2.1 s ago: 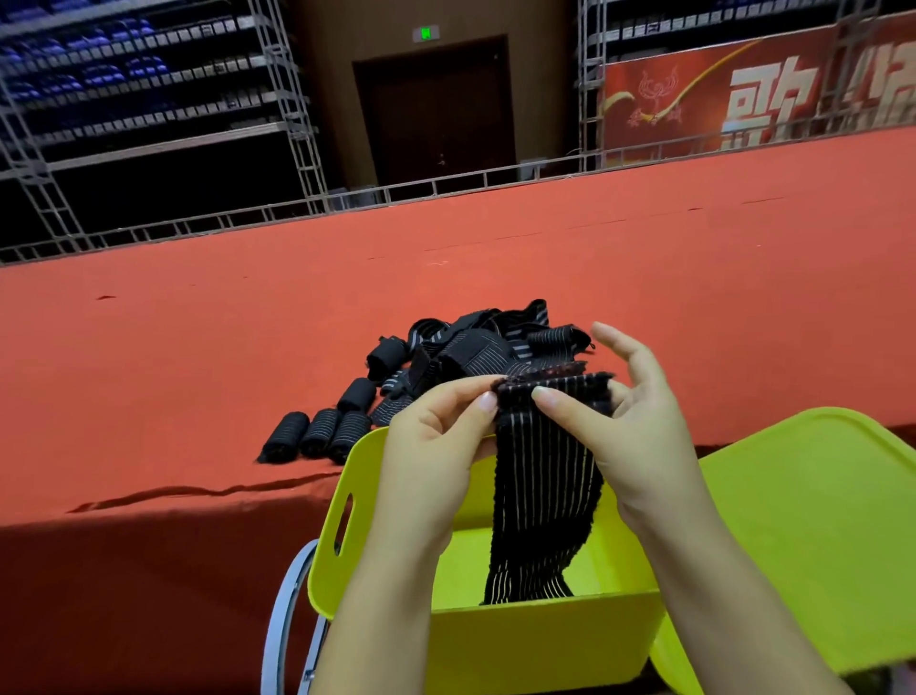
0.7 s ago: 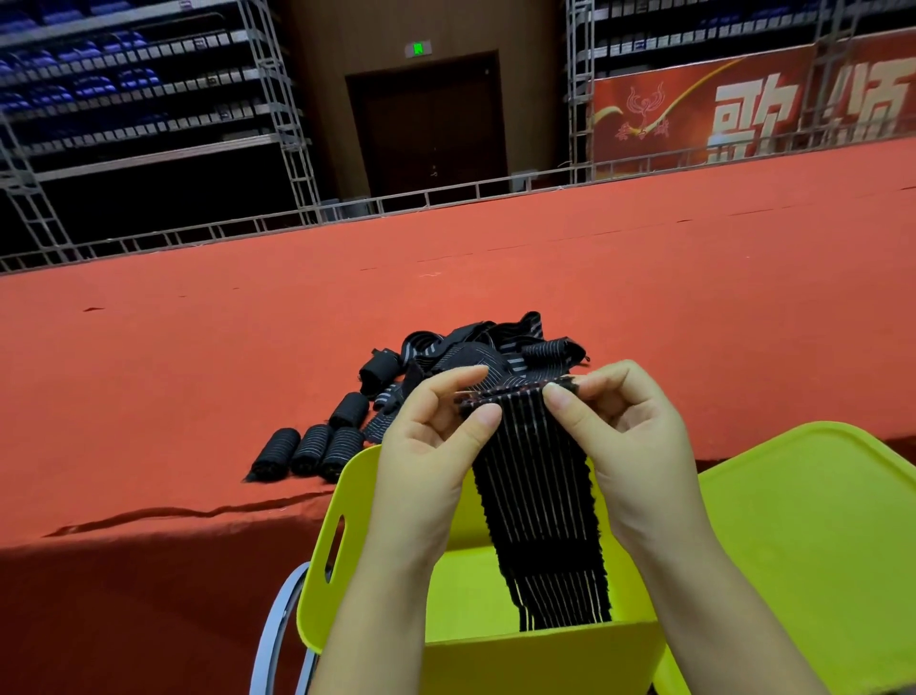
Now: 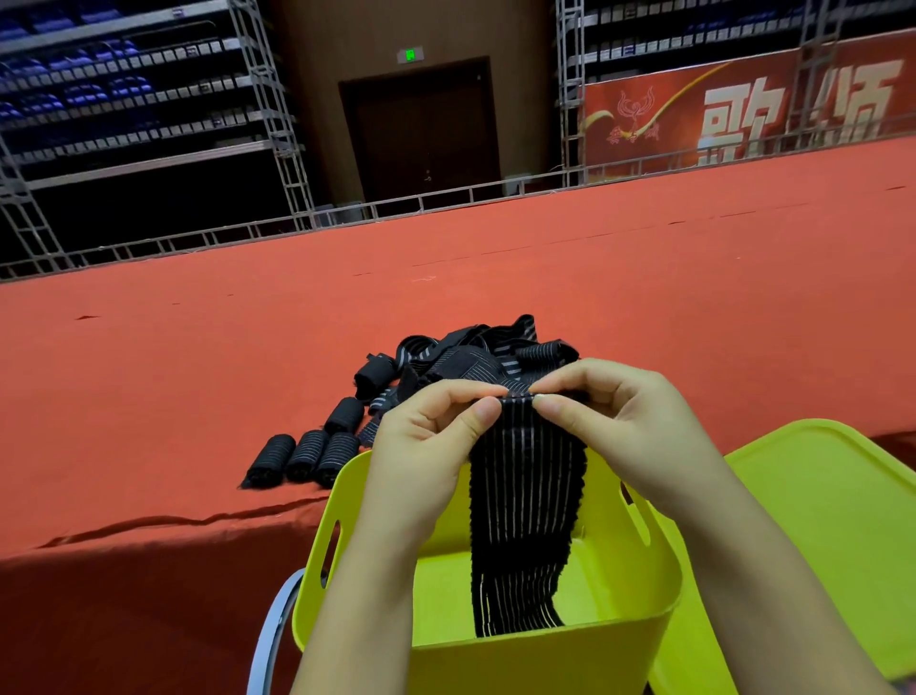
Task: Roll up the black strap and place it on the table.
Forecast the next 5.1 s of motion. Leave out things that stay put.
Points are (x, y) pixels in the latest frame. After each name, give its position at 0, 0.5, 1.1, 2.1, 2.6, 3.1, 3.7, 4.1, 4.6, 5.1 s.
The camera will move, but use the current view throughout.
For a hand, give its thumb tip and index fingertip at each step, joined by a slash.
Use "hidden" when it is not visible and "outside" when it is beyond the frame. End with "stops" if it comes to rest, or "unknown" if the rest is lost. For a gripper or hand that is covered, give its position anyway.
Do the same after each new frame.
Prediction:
left hand: (497, 406)/(514, 394) (489, 403)/(508, 388) (500, 413)/(498, 369) (493, 407)/(515, 400) (508, 433)/(492, 381) (504, 440)/(497, 391) (494, 427)/(507, 406) (508, 438)/(501, 395) (493, 444)/(491, 397) (492, 425)/(506, 415)
right hand: (534, 402)/(529, 396) (539, 410)/(528, 396) (545, 413)/(540, 378) (537, 422)/(531, 401) (547, 422)/(544, 385) (542, 431)/(538, 404) (539, 440)/(532, 411) (543, 430)/(542, 406) (536, 437)/(529, 405) (538, 434)/(538, 405)

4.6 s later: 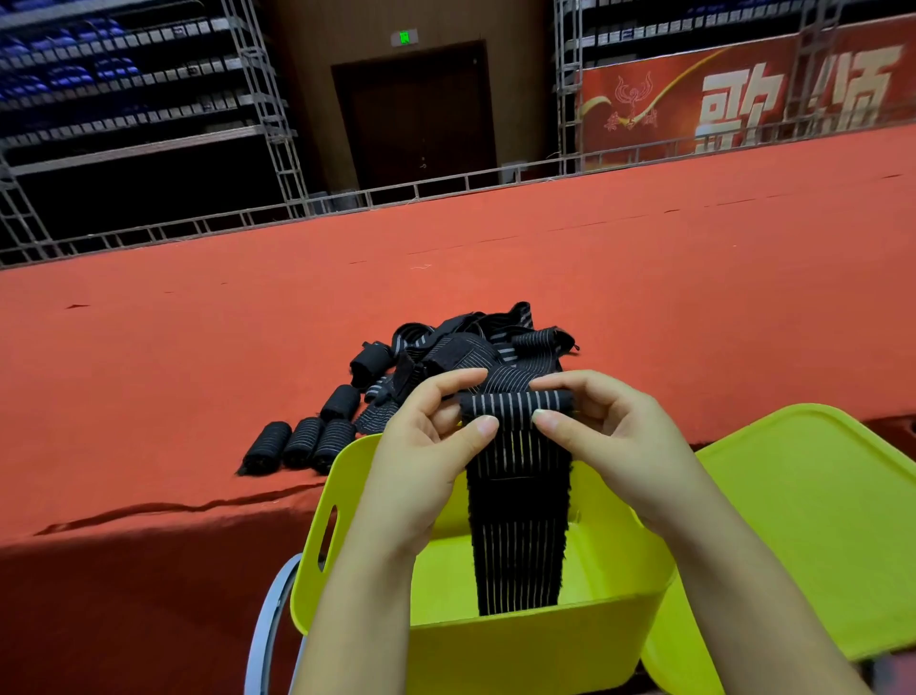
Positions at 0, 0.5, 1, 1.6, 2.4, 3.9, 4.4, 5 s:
left hand: (492, 426)/(489, 380) (491, 407)/(504, 398) (490, 415)/(490, 381) (479, 405)/(504, 404) (483, 430)/(483, 374) (475, 425)/(482, 389) (475, 416)/(497, 410) (483, 438)/(484, 396)

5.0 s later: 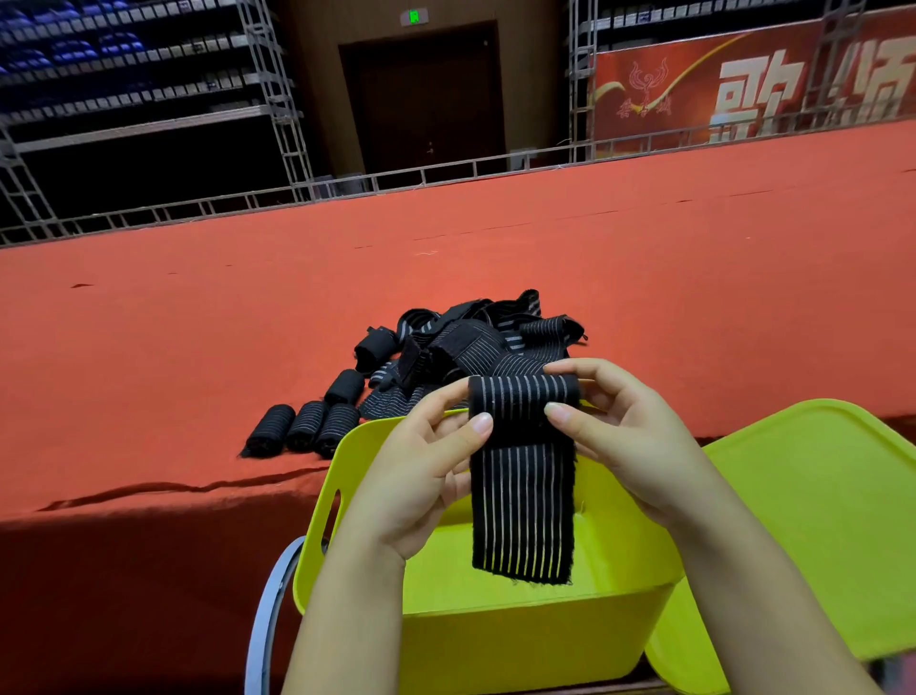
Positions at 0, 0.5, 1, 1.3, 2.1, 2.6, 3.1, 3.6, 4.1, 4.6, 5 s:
black striped elastic strap: (524, 464) (513, 464) (513, 452) (513, 437) (517, 423) (523, 426) (529, 402) (541, 389) (534, 366) (377, 347) (305, 364)
left hand: (492, 426)/(493, 383) (479, 411)/(490, 383) (490, 430)/(483, 377) (484, 403)/(508, 403) (490, 422)/(483, 365) (503, 435)/(487, 381) (498, 422)/(497, 394) (516, 421)/(517, 382) (528, 404)/(513, 354) (365, 365)/(365, 339) (305, 372)/(294, 357)
right hand: (546, 411)/(543, 372) (532, 414)/(531, 374) (542, 414)/(542, 365) (534, 426)/(537, 369) (554, 411)/(538, 372) (552, 427)/(535, 383) (532, 439)/(550, 384) (536, 416)/(548, 380) (521, 381)/(538, 369) (447, 356)/(447, 357) (436, 370)/(436, 369)

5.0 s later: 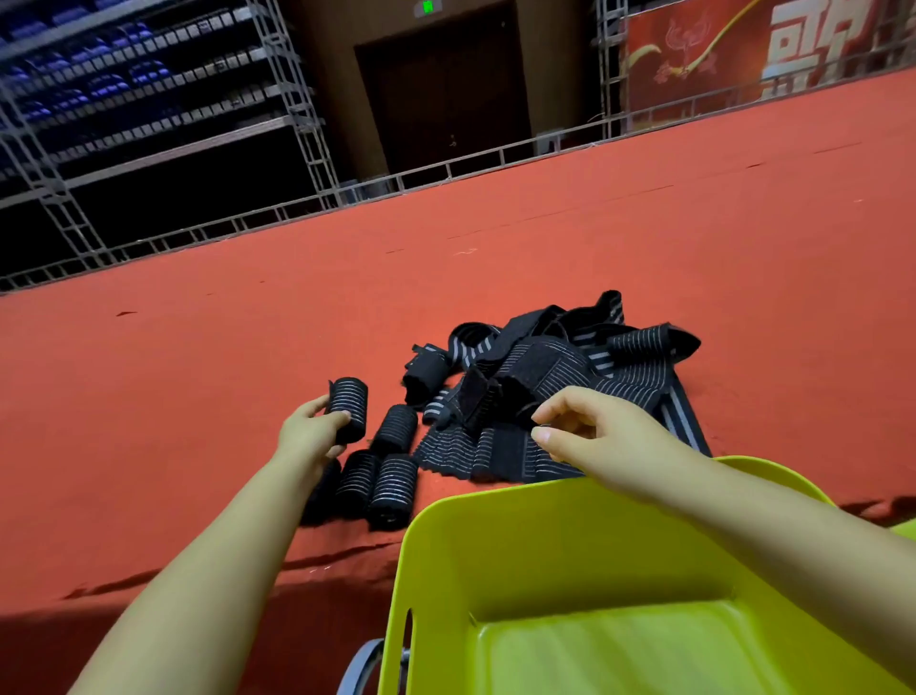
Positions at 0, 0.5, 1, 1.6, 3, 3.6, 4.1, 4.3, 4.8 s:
black striped elastic strap: (348, 408) (362, 418) (363, 426) (356, 431) stops
black striped elastic strap: (501, 453) (501, 453) (501, 453) (632, 446) (525, 428) (523, 430) (538, 427) (559, 412) (629, 367)
left hand: (348, 418)/(334, 398) (357, 425)/(349, 415) (358, 405)/(347, 397) (589, 449)/(578, 408) (459, 381)/(466, 374) (430, 436)/(423, 435) (433, 437)/(427, 441) (449, 412)/(449, 415) (443, 353)/(463, 339)
right hand: (529, 429)/(529, 426) (586, 423)/(585, 417) (652, 400)/(651, 396) (668, 464)/(668, 430) (523, 394)/(532, 392) (586, 421)/(593, 393) (605, 412)/(612, 397) (631, 396)/(637, 386) (667, 324)/(678, 326)

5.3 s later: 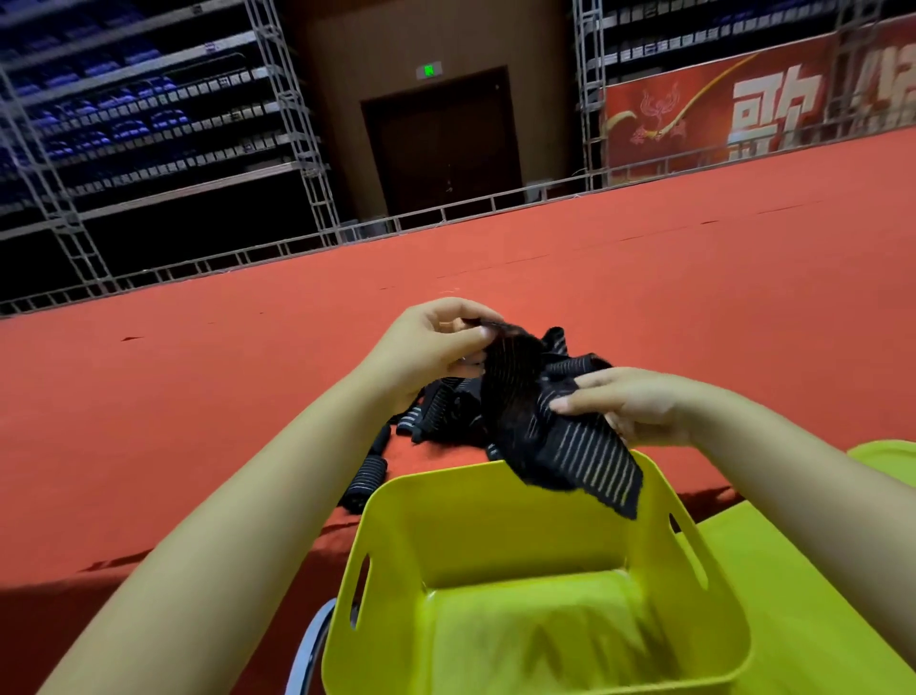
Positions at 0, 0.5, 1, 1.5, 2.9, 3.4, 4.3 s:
black striped elastic strap: (544, 430) (521, 533) (533, 543) (515, 527) (536, 536) (531, 546) (536, 550)
black striped elastic strap: hidden hidden hidden (552, 413) (563, 482) (574, 475) (575, 494)
left hand: (489, 337)/(501, 328) (479, 404)/(482, 399) (496, 423)/(489, 424) (474, 430)/(461, 434) (539, 414)/(525, 404) (558, 451)/(543, 424) (556, 458)/(541, 433)
right hand: (551, 416)/(545, 418) (545, 375)/(524, 416) (543, 411)/(548, 423) (562, 414)/(575, 410) (576, 457)/(581, 444) (561, 361)/(576, 370) (605, 421)/(606, 420)

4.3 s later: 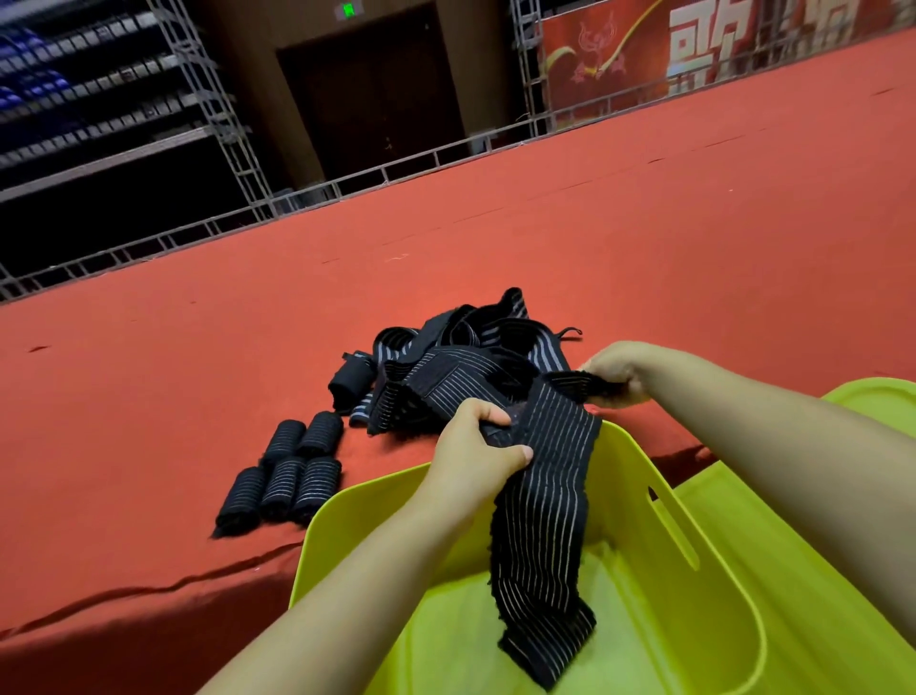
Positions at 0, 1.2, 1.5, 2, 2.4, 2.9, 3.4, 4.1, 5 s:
black striped elastic strap: (515, 559) (487, 561) (502, 561) (513, 656) (524, 683) outside outside outside (523, 570)
black striped elastic strap: (552, 480) (597, 465) (580, 545) (589, 604) (581, 612) (599, 630) (560, 613) (572, 613) (501, 436)
left hand: (528, 448)/(508, 421) (435, 456)/(433, 458) (456, 450)/(445, 404) (491, 505)/(495, 470) (486, 508)/(488, 489) (502, 520)/(503, 506) (497, 520)/(456, 507) (498, 503)/(472, 498) (425, 308)/(392, 259)
right hand: (576, 390)/(578, 389) (618, 304)/(587, 282) (542, 453)/(501, 390) (532, 507)/(546, 476) (512, 521)/(550, 454) (520, 500)/(557, 455) (555, 479)/(587, 475) (563, 464)/(550, 443) (476, 275)/(467, 256)

